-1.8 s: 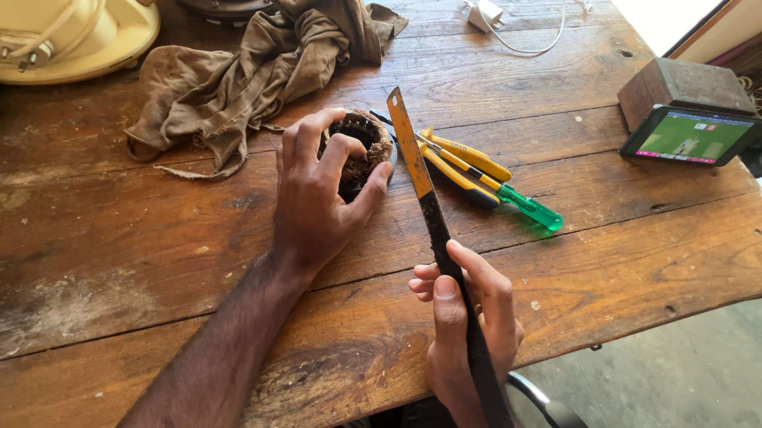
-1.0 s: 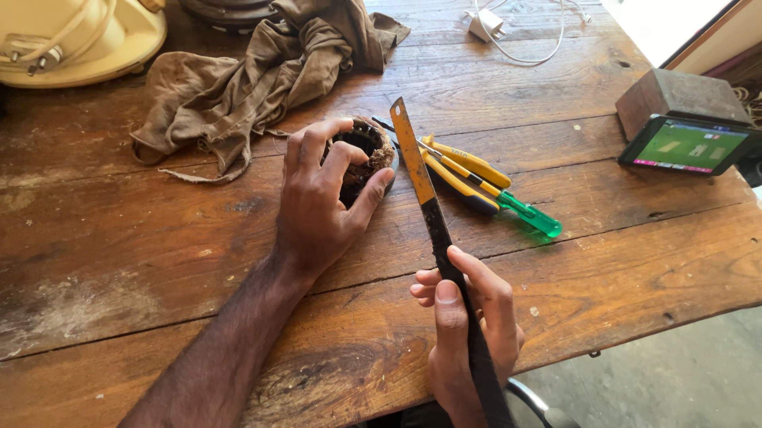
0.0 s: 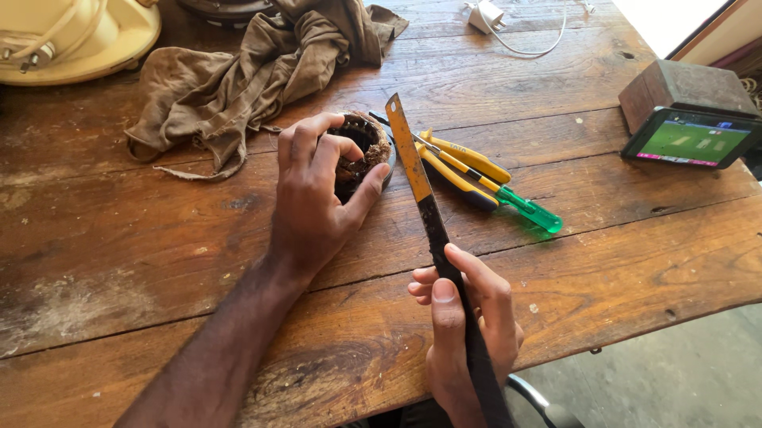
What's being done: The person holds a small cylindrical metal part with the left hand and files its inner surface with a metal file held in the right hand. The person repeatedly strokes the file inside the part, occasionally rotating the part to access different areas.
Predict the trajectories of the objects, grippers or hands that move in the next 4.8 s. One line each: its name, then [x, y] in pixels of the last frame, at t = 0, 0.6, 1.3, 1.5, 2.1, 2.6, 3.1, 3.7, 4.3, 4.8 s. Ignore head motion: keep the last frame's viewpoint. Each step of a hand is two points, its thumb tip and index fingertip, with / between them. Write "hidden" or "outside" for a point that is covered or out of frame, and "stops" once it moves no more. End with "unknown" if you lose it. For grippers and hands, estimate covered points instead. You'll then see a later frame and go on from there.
left hand: [385, 171]/[353, 157] [386, 173]/[357, 157] [386, 173]/[360, 170] [387, 172]/[362, 174] [358, 173]/[352, 161] [351, 168]/[351, 160] [353, 164]/[351, 158] [352, 163]/[350, 157] [354, 162]/[352, 156] [358, 161]/[351, 160]

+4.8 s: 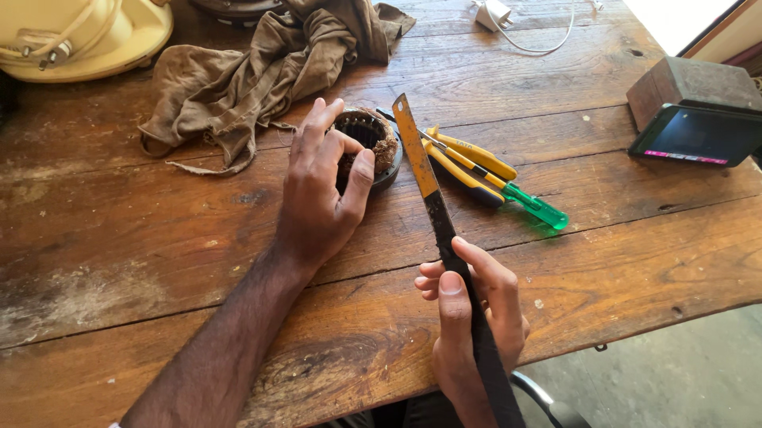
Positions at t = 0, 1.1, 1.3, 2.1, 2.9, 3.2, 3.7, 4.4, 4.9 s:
left hand: [366, 155]/[359, 154] [367, 158]/[359, 159] [364, 158]/[360, 152] [367, 156]/[363, 156] [371, 163]/[368, 154] [384, 174]/[369, 154] [386, 169]/[370, 159] [382, 173]/[368, 155] [393, 169]/[366, 157]

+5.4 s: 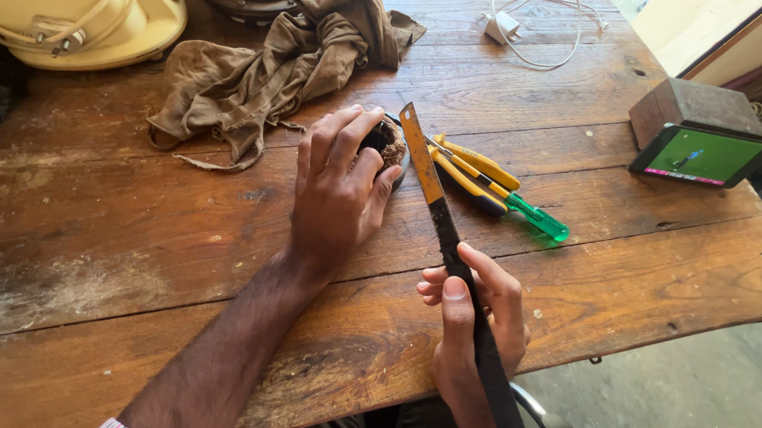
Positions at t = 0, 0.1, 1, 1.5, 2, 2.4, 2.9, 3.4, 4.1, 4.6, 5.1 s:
yellow saw blade file with black taped grip: [452, 253] [453, 253] [452, 256] [450, 257] [450, 250] [443, 260] [435, 266] [432, 266] [406, 266] [410, 257] [410, 252]
left hand: [397, 171]/[377, 167] [398, 170]/[382, 172] [378, 168]/[372, 159] [380, 163]/[374, 166] [378, 165]/[372, 161] [379, 158]/[374, 159] [373, 160]/[369, 161] [373, 157]/[365, 161] [396, 184]/[348, 125] [406, 190]/[343, 104] [403, 190]/[345, 103]
right hand: [453, 279]/[466, 249] [453, 279]/[466, 249] [451, 278]/[462, 247] [449, 277]/[460, 247] [453, 291]/[463, 263] [451, 302]/[460, 276] [445, 298]/[449, 275] [444, 298]/[447, 274] [420, 297]/[422, 264] [413, 296]/[416, 244] [413, 298]/[417, 244]

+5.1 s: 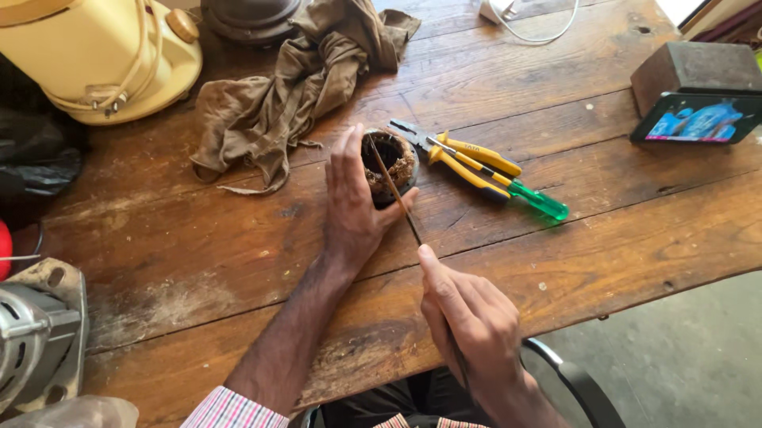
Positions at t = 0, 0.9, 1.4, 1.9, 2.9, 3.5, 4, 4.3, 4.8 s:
yellow saw blade file with black taped grip: [426, 259] [425, 254] [426, 244] stops
right hand: [433, 295]/[431, 254] [422, 279]/[421, 228] [429, 279]/[428, 234] [425, 285]/[426, 234] [423, 292]/[423, 235] [423, 295]/[423, 235] [427, 301]/[424, 245] [427, 293]/[424, 234] [423, 293]/[418, 234]

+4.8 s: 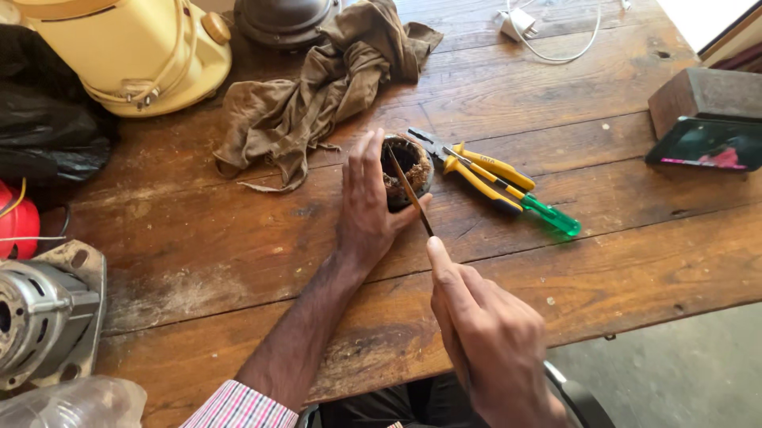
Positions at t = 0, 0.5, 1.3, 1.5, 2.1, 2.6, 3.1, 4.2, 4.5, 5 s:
yellow saw blade file with black taped grip: [438, 253] [428, 259] [477, 232] [478, 185] [442, 150] stops
left hand: [432, 201]/[376, 129] [434, 201]/[375, 130] [430, 194]/[378, 133] [416, 183]/[390, 166] [400, 172]/[390, 170] [401, 171]/[391, 170] [413, 186]/[405, 174] [486, 206]/[479, 190] [419, 205]/[396, 154] [417, 193]/[395, 167]
right hand: [434, 301]/[433, 241] [435, 304]/[437, 243] [486, 263]/[498, 226] [472, 207]/[473, 187] [479, 172]/[481, 159] [477, 172]/[479, 159] [476, 170]/[477, 158] [485, 168]/[494, 147] [483, 164]/[491, 144] [474, 163]/[484, 142]

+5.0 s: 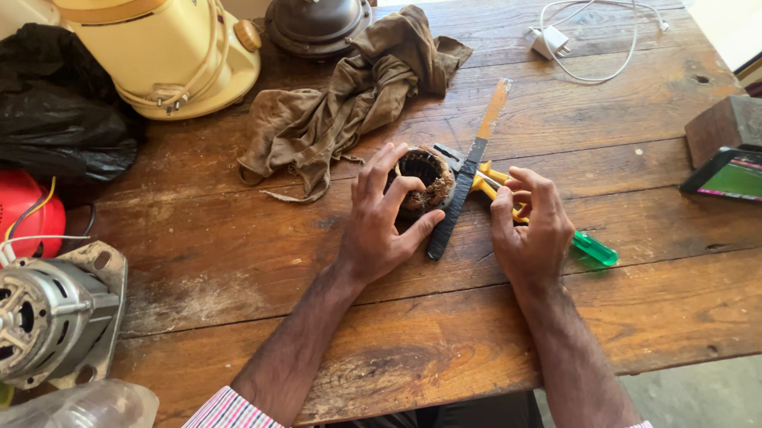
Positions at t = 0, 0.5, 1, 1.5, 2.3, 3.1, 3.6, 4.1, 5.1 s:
screwdriver with green handle: [552, 222] [552, 222] [552, 222] [557, 237] [597, 202] [576, 254] [574, 254] [574, 253] [545, 262]
left hand: [443, 217]/[421, 189] [443, 216]/[423, 189] [437, 208]/[420, 189] [436, 210]/[418, 192] [436, 211]/[419, 191] [435, 211]/[417, 192] [435, 211]/[417, 192] [436, 211]/[418, 192] [433, 204]/[420, 192]
right hand: [505, 190]/[517, 168] [507, 188]/[517, 169] [511, 193]/[516, 189] [522, 198]/[526, 182] [611, 198]/[670, 189] [577, 192]/[567, 179] [575, 193]/[565, 181] [573, 194]/[564, 182] [533, 203]/[542, 186]

